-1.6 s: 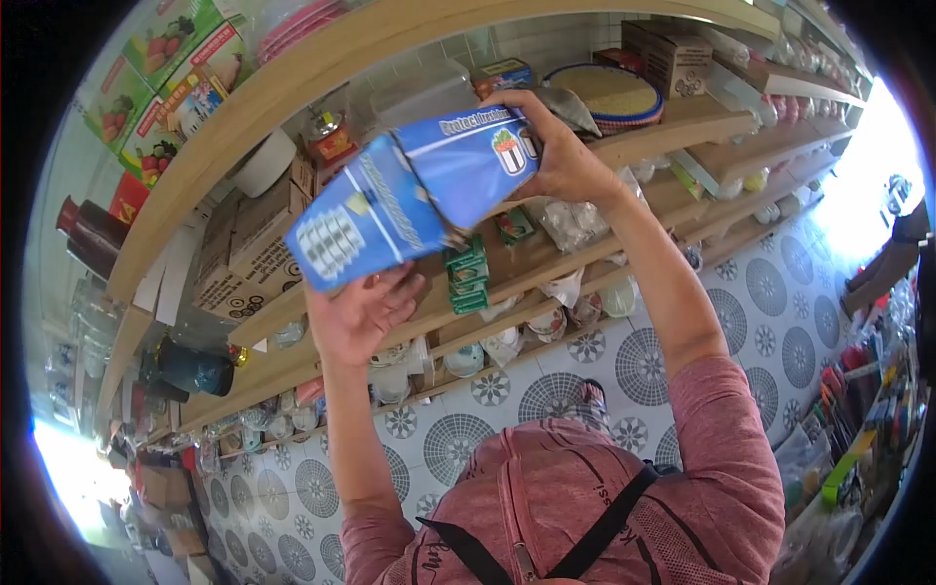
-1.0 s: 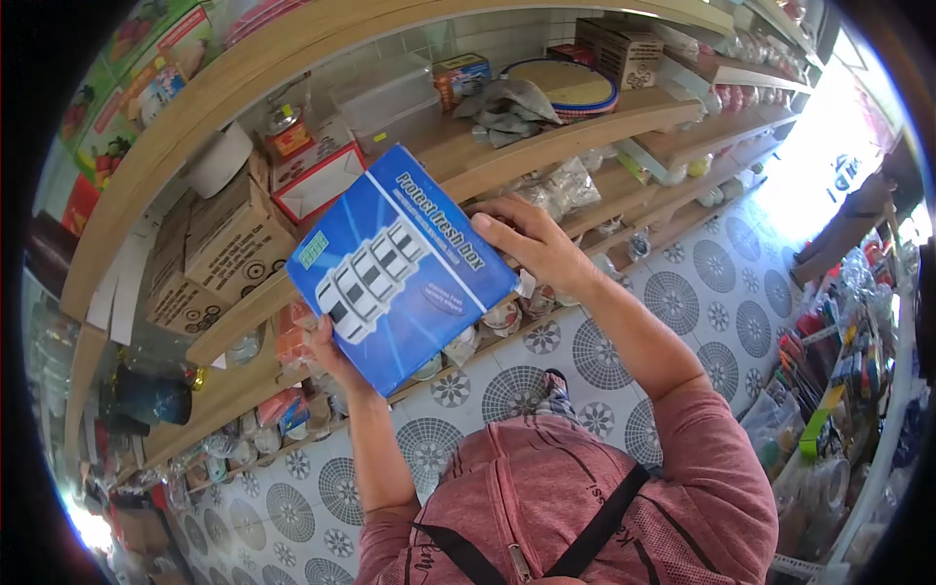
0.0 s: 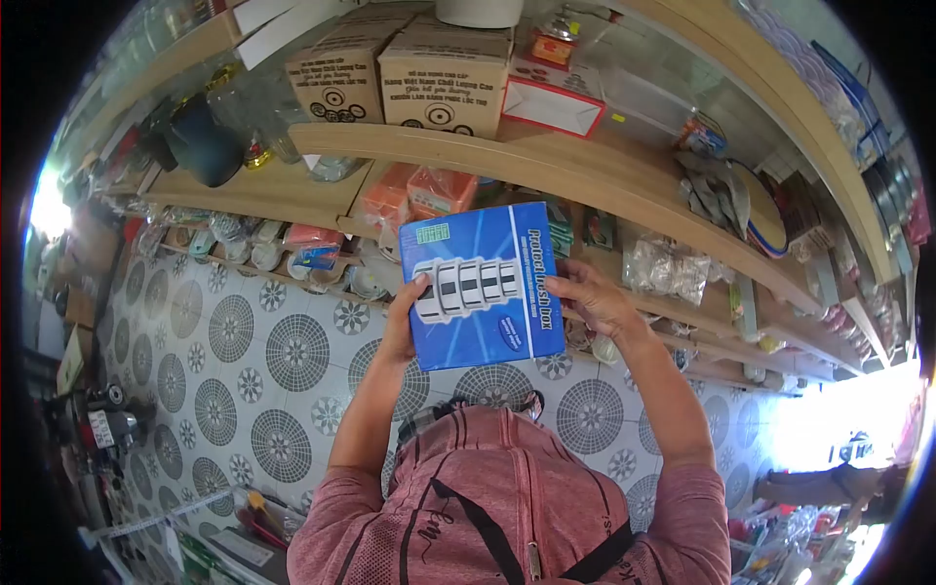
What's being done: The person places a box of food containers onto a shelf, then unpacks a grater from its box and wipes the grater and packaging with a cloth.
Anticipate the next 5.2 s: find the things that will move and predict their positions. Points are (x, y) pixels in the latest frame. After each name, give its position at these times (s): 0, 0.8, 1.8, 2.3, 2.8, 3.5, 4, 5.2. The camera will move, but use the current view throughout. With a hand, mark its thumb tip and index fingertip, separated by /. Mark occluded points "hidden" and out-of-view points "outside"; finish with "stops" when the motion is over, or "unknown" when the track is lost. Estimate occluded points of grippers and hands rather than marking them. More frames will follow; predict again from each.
blue food container box: (481, 285) (446, 283) (458, 293) (475, 300) (479, 306) (485, 298) (482, 298) (495, 280)
left hand: (421, 276)/(443, 266) (377, 284)/(405, 274) (385, 295)/(412, 278) (400, 298)/(429, 281) (404, 301)/(436, 285) (429, 297)/(464, 285) (422, 298)/(457, 285) (402, 277)/(429, 271)
right hand: (547, 280)/(539, 272) (481, 271)/(506, 250) (510, 230)/(498, 227) (522, 245)/(515, 236) (525, 259)/(518, 243) (539, 259)/(537, 223) (544, 290)/(546, 259) (572, 273)/(555, 250)

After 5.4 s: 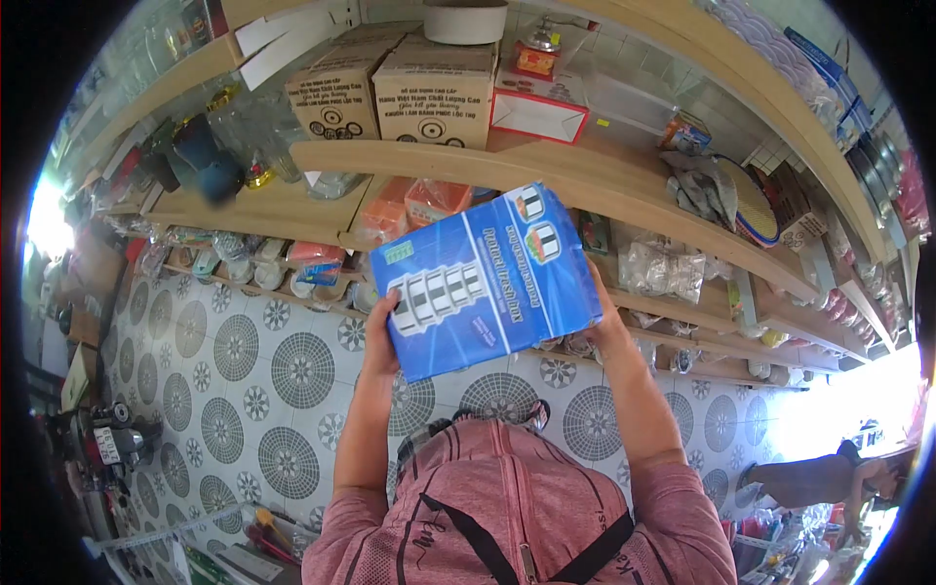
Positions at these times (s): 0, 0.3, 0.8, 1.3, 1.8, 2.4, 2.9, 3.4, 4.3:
blue food container box: (486, 281) (432, 284) (379, 258) (497, 266) (500, 274) (521, 292) (501, 283) (464, 263) (449, 303)
round lidded steel container set: hidden (559, 247) (654, 221) (657, 225) (648, 267) hidden hidden (504, 273) hidden
left hand: (390, 291)/(415, 282) (341, 305)/(365, 289) (390, 303)/(414, 288) (438, 281)/(467, 261) (415, 285)/(439, 262) (424, 306)/(446, 288) (430, 306)/(461, 284) (411, 283)/(441, 258) (366, 304)/(399, 282)
right hand: (575, 256)/(554, 241) (603, 229)/(593, 203) (707, 222)/(675, 215) (716, 230)/(703, 204) (661, 254)/(650, 218) (648, 250)/(596, 230) (555, 309)/(549, 260) (533, 350)/(545, 345) (506, 290)/(520, 251)

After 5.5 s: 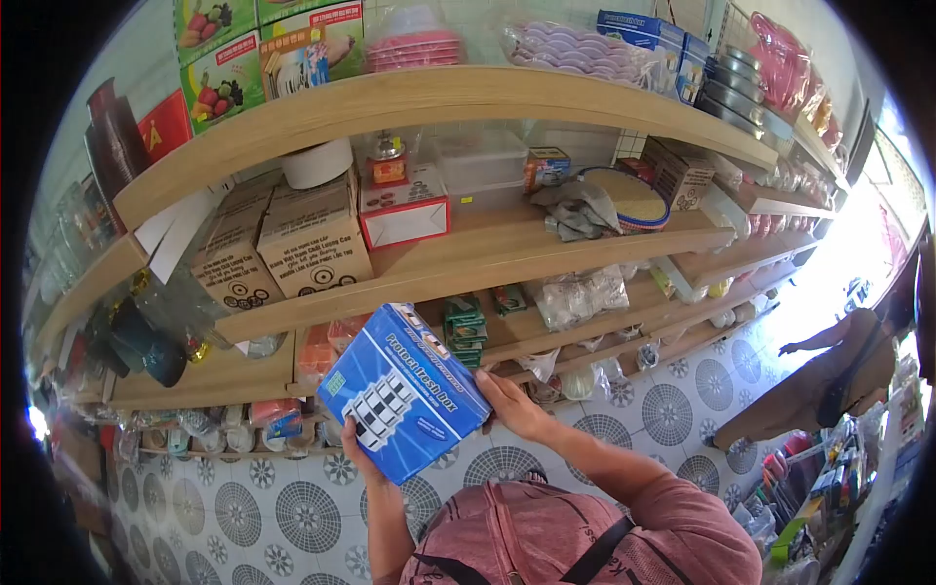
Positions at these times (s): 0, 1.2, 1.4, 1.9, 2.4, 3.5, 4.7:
blue food container box: (401, 392) (769, 90) (738, 74) (690, 82) (693, 72) stops
grey cloth: (576, 209) (576, 209) (576, 209) (576, 209) (576, 209) (524, 299) (415, 469)
left hand: (346, 421)/(367, 394) (645, 281)/(643, 274) (633, 298)/(630, 288) (596, 338)/(590, 327) (649, 266)/(633, 248) (571, 316)/(560, 299) (432, 490)/(403, 479)
right hand: (479, 374)/(464, 379) (815, 106)/(834, 100) (780, 75)/(807, 64) (718, 80)/(733, 53) (742, 102)/(756, 73) (591, 329)/(561, 328) (395, 460)/(387, 466)

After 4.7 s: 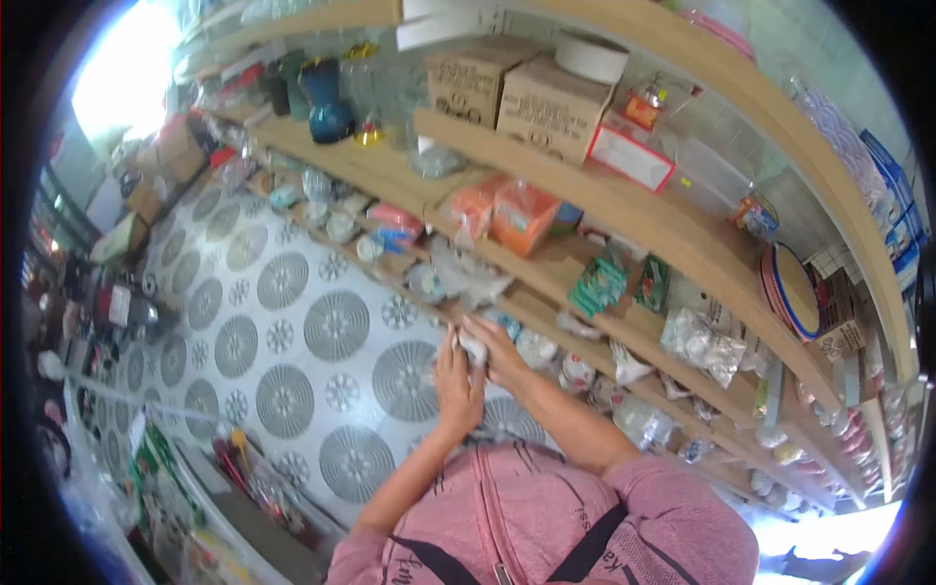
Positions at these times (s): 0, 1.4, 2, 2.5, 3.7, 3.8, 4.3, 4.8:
grey cloth: (471, 347) (562, 352) (596, 380) (543, 281) (505, 376) (533, 369) (555, 365) (598, 353)
green grater box: hidden hidden hidden (567, 268) (475, 352) (489, 356) (540, 326) (574, 301)
left hand: (477, 365)/(463, 337) (610, 251)/(601, 240) (620, 248)/(607, 254) (546, 293)/(550, 282) (473, 361)/(484, 358) (481, 361)/(490, 360) (542, 334)/(537, 322) (578, 302)/(583, 304)
right hand: (473, 317)/(461, 317) (601, 336)/(579, 330) (618, 364)/(609, 361) (558, 290)/(574, 266) (480, 371)/(478, 366) (501, 374)/(501, 371) (550, 355)/(544, 352) (603, 349)/(596, 349)

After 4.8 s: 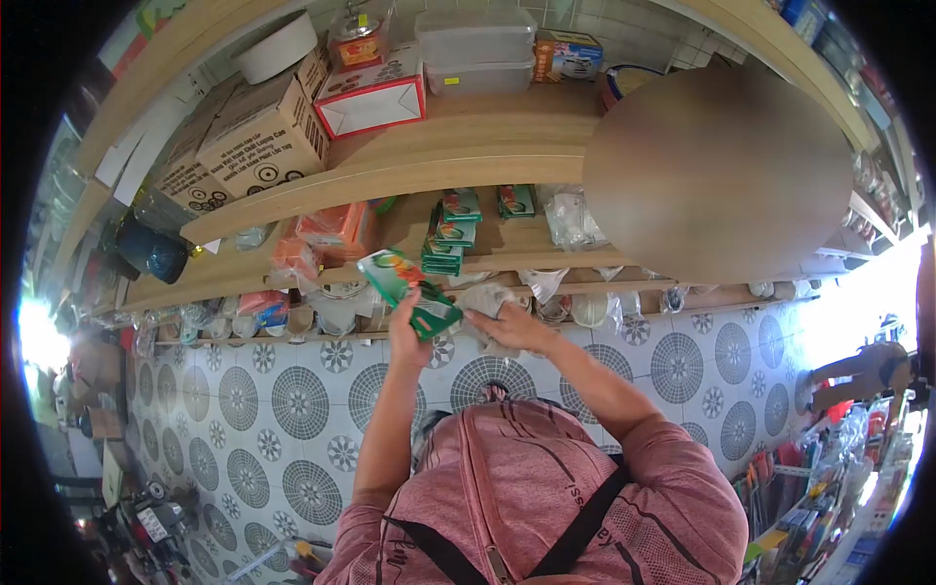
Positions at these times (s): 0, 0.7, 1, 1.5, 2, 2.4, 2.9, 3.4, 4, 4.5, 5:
grey cloth: (484, 307) hidden hidden hidden hidden (576, 108) stops
green grater box: (409, 291) (410, 290) (457, 273) (473, 304) (472, 304) (470, 298) (462, 281) (450, 279) (470, 298) (485, 313) (477, 309)
left hand: (411, 292)/(423, 284) (414, 312)/(404, 292) (470, 324)/(417, 265) outside/(281, 554) outside (240, 395)/(237, 350) (287, 337)/(320, 313) (339, 391)/(351, 392) (320, 338)/(323, 308) outside unknown
right hand: (470, 316)/(469, 315) (548, 145)/(557, 128) (458, 271)/(454, 267) (478, 283)/(475, 279) (479, 284)/(475, 282) (475, 280)/(473, 277) (474, 259)/(474, 260) (464, 262)/(467, 258) (477, 263)/(472, 266) (487, 277)/(482, 282) unknown

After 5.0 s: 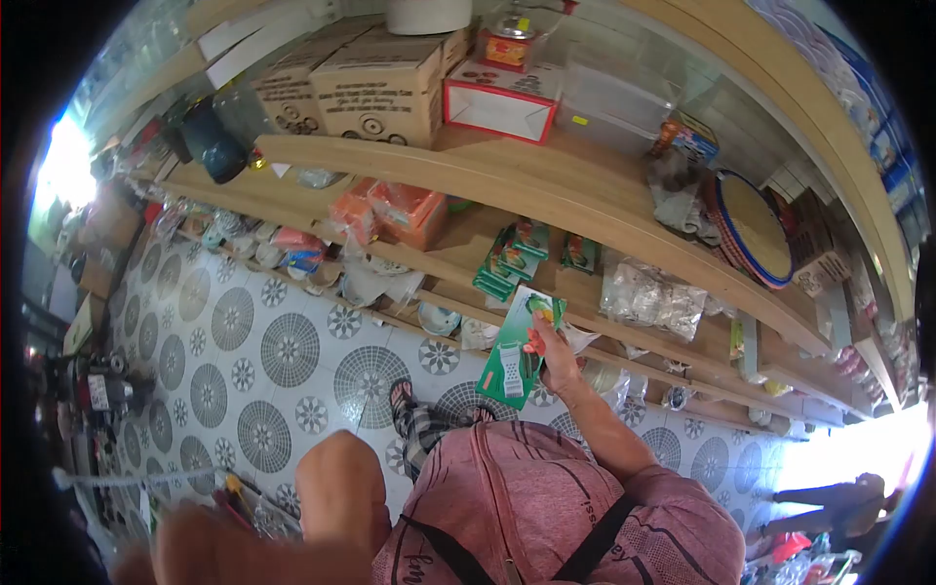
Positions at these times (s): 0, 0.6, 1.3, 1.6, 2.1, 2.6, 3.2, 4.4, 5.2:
green grater box: (516, 342) (510, 335) (478, 350) (489, 349) (472, 363) (467, 367) (471, 370) (400, 317) (417, 294)

